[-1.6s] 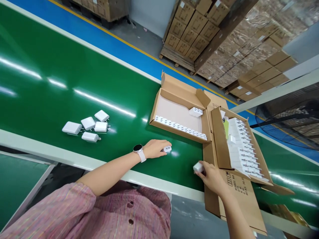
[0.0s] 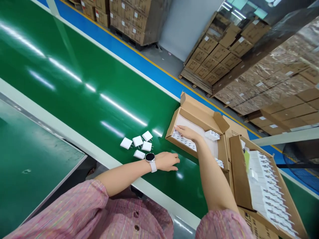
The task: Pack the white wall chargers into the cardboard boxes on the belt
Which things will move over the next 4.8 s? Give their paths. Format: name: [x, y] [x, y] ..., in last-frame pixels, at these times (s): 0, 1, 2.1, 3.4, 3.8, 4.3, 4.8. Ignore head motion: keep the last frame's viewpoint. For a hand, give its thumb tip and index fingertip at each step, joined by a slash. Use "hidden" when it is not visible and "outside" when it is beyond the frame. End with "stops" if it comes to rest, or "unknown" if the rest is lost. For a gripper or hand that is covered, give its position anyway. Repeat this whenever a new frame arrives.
white wall charger: [139, 155] [139, 155] [139, 155] [139, 155] [139, 155] [139, 155] [205, 207]
bunch of white wall chargers: [147, 146] [163, 154] [170, 158] [197, 167] [205, 138] [187, 139] [189, 137]
white wall charger: [138, 141] [152, 144] [154, 157] [186, 174] hidden hidden hidden
left hand: [176, 172]/[177, 167] [153, 154]/[155, 149] [157, 167]/[160, 159] [162, 155]/[165, 151] [162, 146]/[165, 145] [160, 142]/[164, 140] [162, 144]/[166, 142]
right hand: [173, 128]/[173, 131] [163, 160]/[162, 153] [166, 161]/[167, 154] [212, 164]/[188, 149] [204, 137]/[202, 132] [188, 131]/[185, 131] [206, 219]/[201, 204]

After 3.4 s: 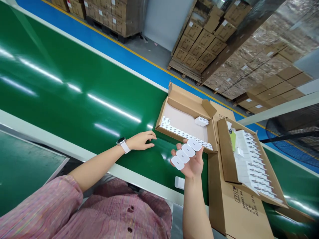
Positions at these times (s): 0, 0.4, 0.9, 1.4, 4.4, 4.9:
white wall charger: [179, 183] [179, 183] [179, 183] [199, 187] hidden hidden
bunch of white wall chargers: [186, 153] [192, 124] [177, 128] stops
left hand: [153, 146]/[156, 143] [152, 139]/[155, 137] [150, 134]/[154, 132] [152, 136]/[155, 134] [172, 201]/[177, 186] unknown
right hand: [199, 148]/[178, 138] [190, 124]/[190, 119] [176, 120]/[174, 120] [200, 199]/[196, 186] unknown

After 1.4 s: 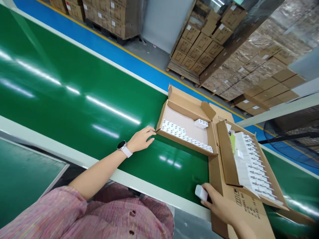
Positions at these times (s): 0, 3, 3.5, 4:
left hand: [153, 139]/[156, 137] [174, 206]/[178, 190] unknown

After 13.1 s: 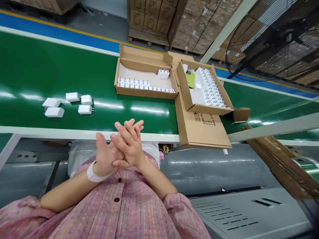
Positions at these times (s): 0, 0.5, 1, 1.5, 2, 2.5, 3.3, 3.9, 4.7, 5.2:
bunch of white wall chargers: [85, 110] [85, 110] [85, 110] [117, 116] [122, 122] [132, 123] [139, 124] [144, 127] [170, 88] [161, 87]
white wall charger: [54, 112] [54, 112] [54, 112] [96, 119] [118, 123] [127, 123] [134, 124] hidden hidden hidden
white wall charger: [73, 97] [73, 97] [73, 97] [73, 97] [73, 97] [73, 97] hidden hidden [102, 93] [100, 91]

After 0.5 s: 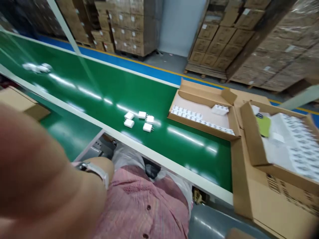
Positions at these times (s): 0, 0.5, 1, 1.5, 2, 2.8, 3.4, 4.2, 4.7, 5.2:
bunch of white wall chargers: [148, 127] [148, 127] [160, 138] [161, 143] [170, 148] [177, 153] [181, 159] [227, 128] [212, 123] [209, 124]
white wall charger: [129, 123] [129, 123] [144, 134] [158, 144] [166, 147] [173, 151] hidden hidden hidden hidden
white wall charger: [143, 115] [143, 115] [143, 115] [143, 115] [143, 115] hidden hidden [163, 119] stops

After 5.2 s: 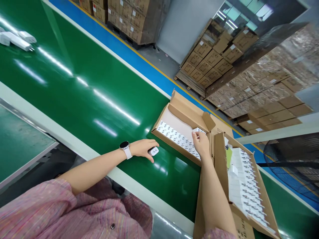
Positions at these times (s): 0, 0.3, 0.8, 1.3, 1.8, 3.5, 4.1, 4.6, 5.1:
white wall charger: [154, 151] [158, 155] [206, 141] hidden hidden hidden hidden hidden hidden
white wall charger: hidden hidden hidden [203, 135] [203, 135] [203, 137] [205, 151] [204, 154] hidden
left hand: [154, 166]/[159, 150] [154, 162]/[157, 148] [155, 156]/[155, 146] [155, 145]/[152, 147] [151, 142]/[154, 142] [152, 137]/[155, 138] [153, 136]/[155, 138] [151, 135]/[153, 137] [149, 136]/[151, 137]
right hand: [191, 133]/[188, 137] [153, 159]/[157, 154] [203, 146]/[203, 140] [209, 153]/[208, 148] [185, 157]/[180, 157] [202, 140]/[202, 137] [206, 158]/[198, 149] unknown

